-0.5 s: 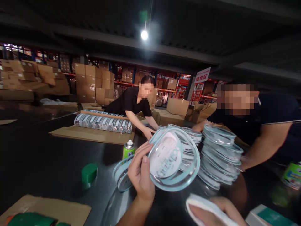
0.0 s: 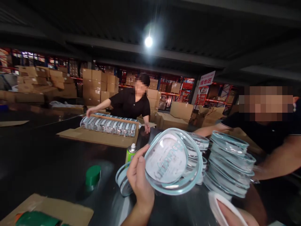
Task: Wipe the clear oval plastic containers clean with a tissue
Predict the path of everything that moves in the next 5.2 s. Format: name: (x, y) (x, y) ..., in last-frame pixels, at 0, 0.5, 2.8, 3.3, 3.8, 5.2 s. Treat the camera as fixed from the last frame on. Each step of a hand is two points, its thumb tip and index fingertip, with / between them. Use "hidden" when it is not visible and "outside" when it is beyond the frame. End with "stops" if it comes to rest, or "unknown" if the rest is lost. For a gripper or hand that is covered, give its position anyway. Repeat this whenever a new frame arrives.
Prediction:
clear oval plastic container with light blue trim: (173, 161) (184, 171) (178, 161) (194, 174) (190, 215) outside
left hand: (141, 156)/(147, 148) (156, 170)/(163, 159) (164, 163)/(167, 159) (172, 165)/(179, 167) (173, 180)/(182, 177) (179, 186)/(188, 183)

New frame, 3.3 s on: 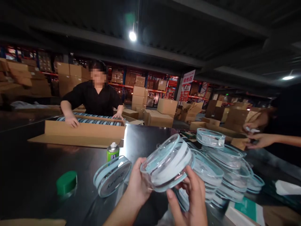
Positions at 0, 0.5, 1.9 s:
clear oval plastic container with light blue trim: (167, 163) (160, 200) (161, 214)
left hand: (149, 158)/(155, 158) (147, 172)/(156, 167) (151, 176)/(160, 172)
right hand: (173, 186)/(186, 166) (203, 192)/(197, 184) (206, 218)/(203, 221)

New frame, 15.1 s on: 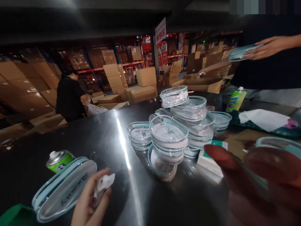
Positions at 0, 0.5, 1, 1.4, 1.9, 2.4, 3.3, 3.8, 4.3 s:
white tissue: (103, 186) (113, 186) (93, 188) (76, 202) hidden hidden hidden hidden hidden
clear oval plastic container with light blue trim: (169, 132) (169, 132) (169, 132) (168, 134) (125, 181) (96, 188) (93, 199) (95, 193) (91, 199)
left hand: (113, 184)/(109, 172) (116, 186)/(115, 174) (98, 189)/(100, 173) (85, 203)/(91, 183) (97, 188)/(114, 179) unknown

